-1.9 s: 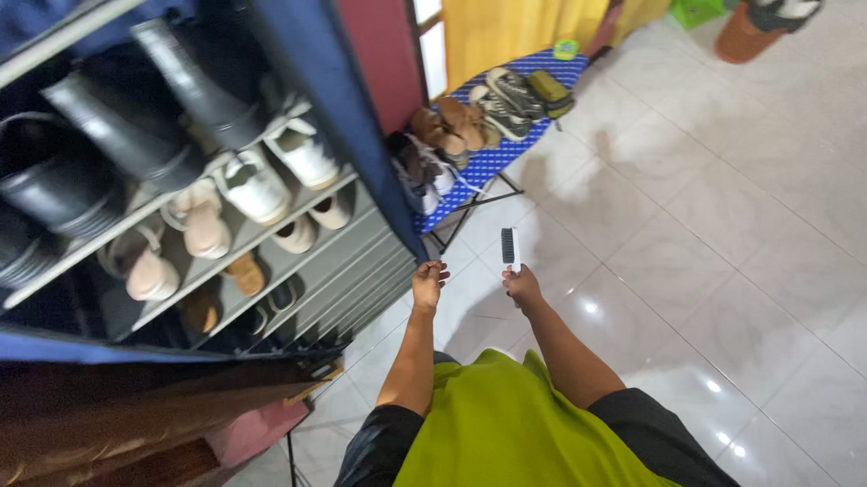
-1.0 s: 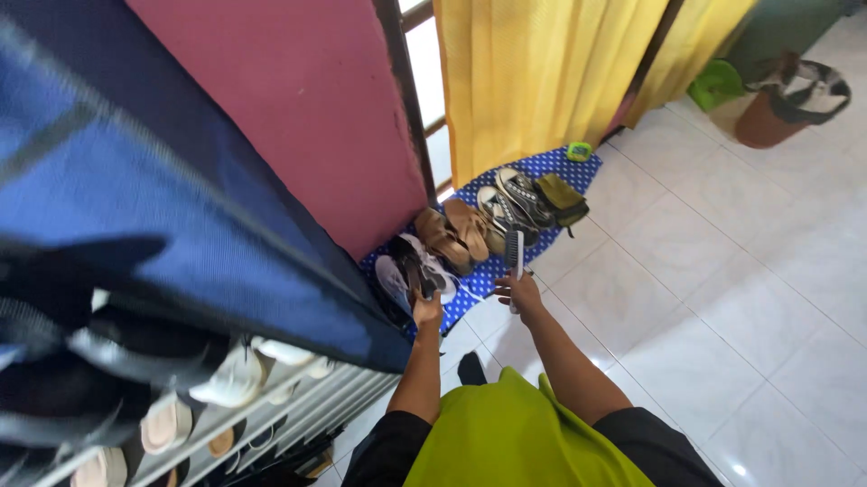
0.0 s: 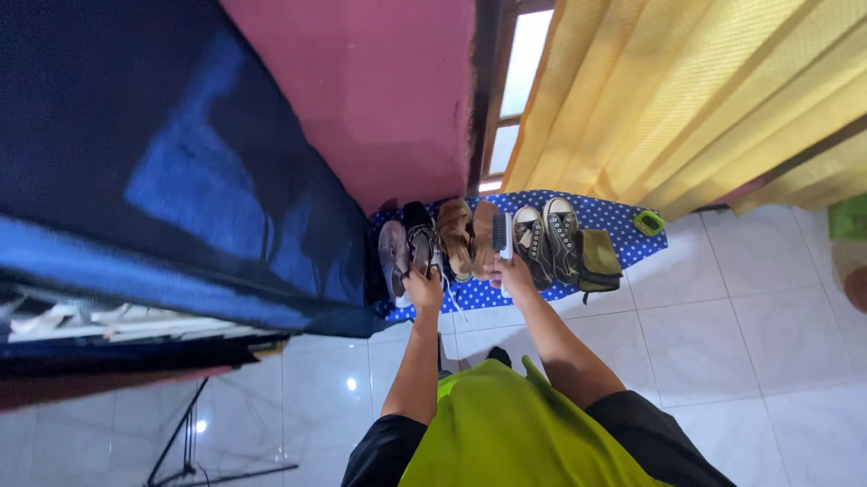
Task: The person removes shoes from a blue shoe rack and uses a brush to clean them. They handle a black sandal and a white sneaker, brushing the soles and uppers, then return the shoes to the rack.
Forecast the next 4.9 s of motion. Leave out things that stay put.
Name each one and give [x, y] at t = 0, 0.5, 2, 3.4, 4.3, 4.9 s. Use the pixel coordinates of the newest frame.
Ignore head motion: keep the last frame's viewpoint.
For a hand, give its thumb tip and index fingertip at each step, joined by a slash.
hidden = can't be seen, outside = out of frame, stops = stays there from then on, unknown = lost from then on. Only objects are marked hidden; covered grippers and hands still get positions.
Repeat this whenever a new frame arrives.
white shoe brush with black bristles: [503, 237] [495, 260] [246, 384] [254, 354] [338, 467] [386, 482]
black strappy heeled sandal with cream insole: [420, 241] [458, 290] [256, 385] [219, 387] [354, 450] outside
left hand: [434, 265]/[410, 256] [460, 329]/[435, 301] [265, 404]/[268, 380] [221, 410]/[236, 383] [343, 472]/[357, 454] outside/[390, 481]
right hand: [497, 257]/[494, 255] [470, 280]/[471, 279] [268, 397]/[279, 374] [256, 383]/[283, 377] outside/[354, 464] outside

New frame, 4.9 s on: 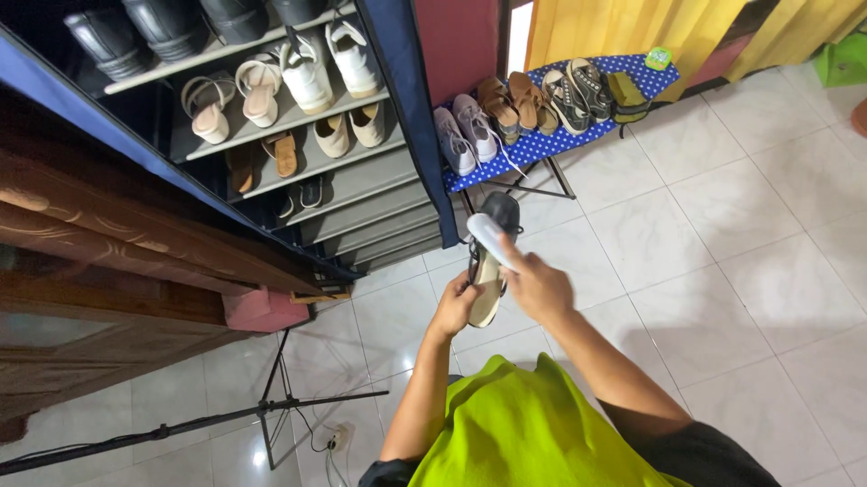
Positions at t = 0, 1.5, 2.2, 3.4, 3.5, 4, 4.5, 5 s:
white shoe brush with black bristles: [492, 241] [504, 239] [469, 271] [427, 232] [399, 230] [330, 225] [313, 208] [339, 193]
black strappy heeled sandal with cream insole: [489, 260] [499, 266] [454, 235] [375, 214] [361, 211] [291, 199] [281, 191] [312, 173]
left hand: [481, 287]/[490, 271] [486, 293]/[496, 278] [456, 269]/[462, 252] [366, 229]/[385, 212] [351, 224]/[373, 207] [288, 215]/[292, 194] [262, 208]/[288, 181] [309, 188]/[321, 169]
right hand: [504, 271]/[505, 233] [516, 268]/[514, 231] [491, 302]/[480, 263] [437, 261]/[444, 222] [410, 260]/[418, 219] [351, 251]/[337, 212] [323, 236]/[331, 199] [353, 223]/[353, 181]

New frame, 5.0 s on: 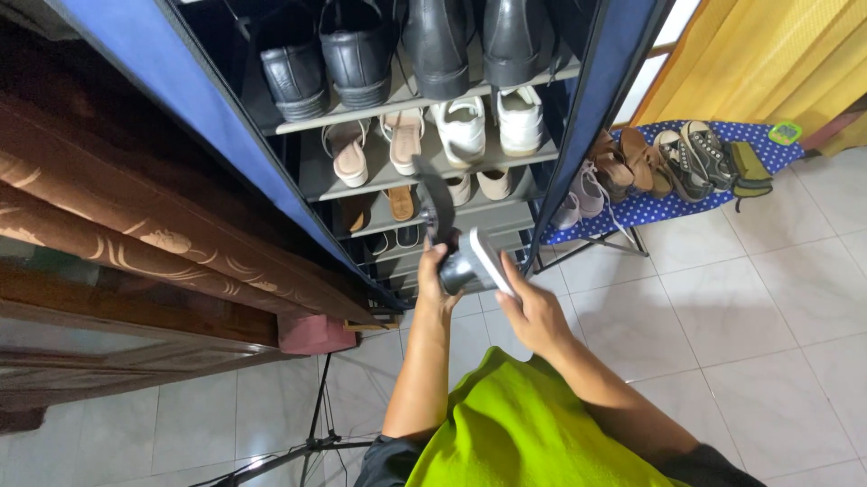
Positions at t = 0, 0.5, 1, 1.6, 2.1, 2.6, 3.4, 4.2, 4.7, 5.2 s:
white shoe brush with black bristles: [488, 262] [519, 242] [512, 256] [500, 176] [485, 159] [447, 229] [437, 248] [450, 217] [463, 210] [491, 238]
black strappy heeled sandal with cream insole: [442, 230] [478, 226] [446, 216] [491, 243] [479, 242] [417, 214] [417, 220] [432, 223] [432, 231] [452, 257]
left hand: [443, 248]/[445, 224] [490, 257]/[481, 222] [461, 242]/[457, 224] [501, 285]/[495, 232] [480, 288]/[476, 232] [408, 235]/[422, 214] [389, 226]/[420, 224] [409, 226]/[434, 228] [409, 226]/[442, 232] [443, 247]/[458, 250]
right hand: [500, 296]/[506, 252] [533, 271]/[540, 235] [529, 288]/[535, 246] [508, 208]/[520, 172] [491, 191]/[503, 155] [461, 263]/[468, 223] [463, 270]/[445, 236] [474, 243]/[462, 209] [478, 238]/[472, 200] [480, 263]/[485, 262]

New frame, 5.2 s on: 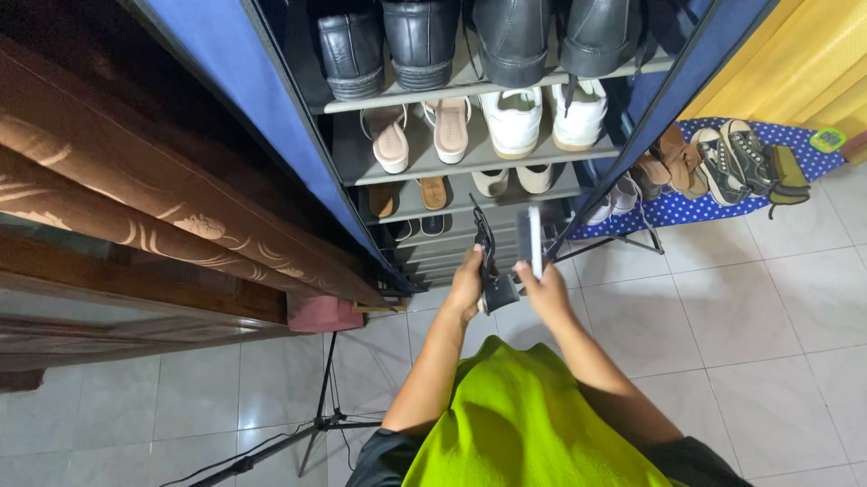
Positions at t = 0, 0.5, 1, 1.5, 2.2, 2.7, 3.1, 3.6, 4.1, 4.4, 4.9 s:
white shoe brush with black bristles: [531, 241] [534, 275] [549, 244] hidden hidden [542, 255] [600, 286] [629, 258] [606, 219] [595, 207] [589, 207]
black strappy heeled sandal with cream insole: [488, 257] [520, 266] [531, 243] [529, 231] hidden hidden hidden hidden hidden hidden hidden
left hand: [479, 246]/[493, 250] [509, 272]/[507, 263] [524, 272]/[525, 262] [529, 231]/[528, 224] [524, 242]/[534, 226] [509, 239]/[513, 239] [544, 279]/[548, 283] [581, 258]/[574, 250] [585, 230]/[569, 216] [588, 229]/[581, 217] [581, 221]/[570, 214]
right hand: [518, 266]/[521, 265] [521, 304]/[529, 295] [528, 262]/[528, 261] [518, 239]/[518, 241] [530, 238]/[526, 238] [539, 268]/[537, 269] [598, 310]/[594, 305] [633, 279]/[627, 271] [609, 235]/[607, 232] [608, 227]/[602, 222] [601, 222]/[595, 221]

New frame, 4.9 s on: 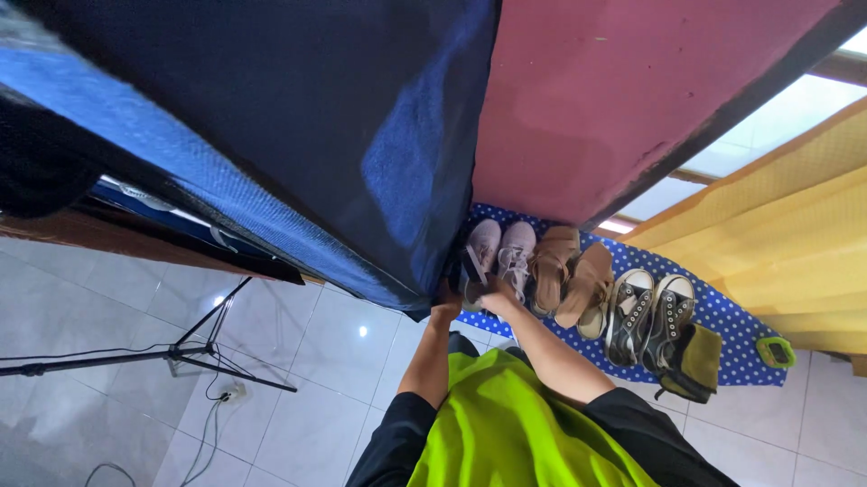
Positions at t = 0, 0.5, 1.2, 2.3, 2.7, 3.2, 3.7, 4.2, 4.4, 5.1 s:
white shoe brush with black bristles: [474, 268] [475, 270] [476, 273] [524, 270] [514, 304] [491, 354] [458, 389] [325, 382] [287, 353] [273, 339]
black strappy heeled sandal with cream insole: hidden hidden hidden [501, 283] [472, 322] [436, 377] [402, 404] [315, 385] [282, 365] [260, 355]
left hand: [456, 278]/[450, 266] [457, 280]/[443, 271] [441, 267]/[430, 264] [487, 301]/[480, 293] [443, 345]/[443, 337] [409, 409]/[427, 376] [387, 415]/[403, 405] [300, 392]/[318, 380] [267, 371]/[288, 359] [243, 359]/[266, 349]
right hand: [472, 289]/[475, 284] [478, 299]/[481, 282] [479, 303]/[484, 281] [506, 280]/[508, 278] [489, 304]/[487, 302] [470, 364]/[464, 346] [433, 406]/[445, 398] [319, 407]/[328, 383] [291, 382]/[291, 356] [280, 370]/[283, 344]

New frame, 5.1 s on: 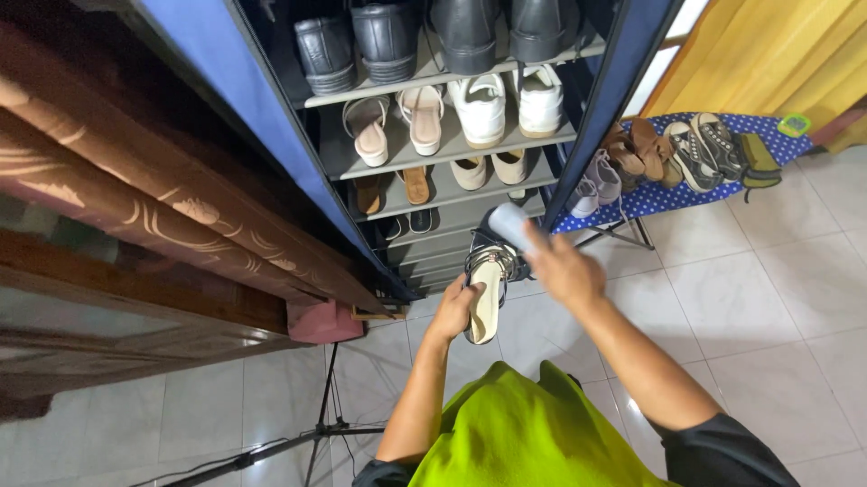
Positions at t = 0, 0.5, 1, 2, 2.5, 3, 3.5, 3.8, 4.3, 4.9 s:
white shoe brush with black bristles: [513, 229] [532, 208] [509, 235] [576, 181] [506, 249] [509, 207] [499, 231] [485, 249] [507, 214] [493, 245]
black strappy heeled sandal with cream insole: [489, 276] [494, 271] [488, 271] [518, 261] [496, 280] [499, 267] [476, 255] [485, 247] [491, 256] [476, 245]
left hand: [480, 284]/[487, 274] [481, 283]/[488, 275] [479, 283]/[487, 273] [457, 268]/[482, 258] [493, 281]/[501, 279] [492, 279]/[498, 279] [472, 265]/[480, 259] [483, 267]/[491, 262] [484, 267]/[491, 265] [470, 257]/[482, 253]
right hand: [531, 254]/[529, 219] [531, 249]/[531, 213] [540, 254]/[533, 222] [554, 222]/[550, 206] [521, 264]/[535, 224] [518, 240]/[527, 197] [517, 254]/[514, 212] [504, 264]/[506, 221] [513, 236]/[515, 193] [509, 264]/[508, 220]

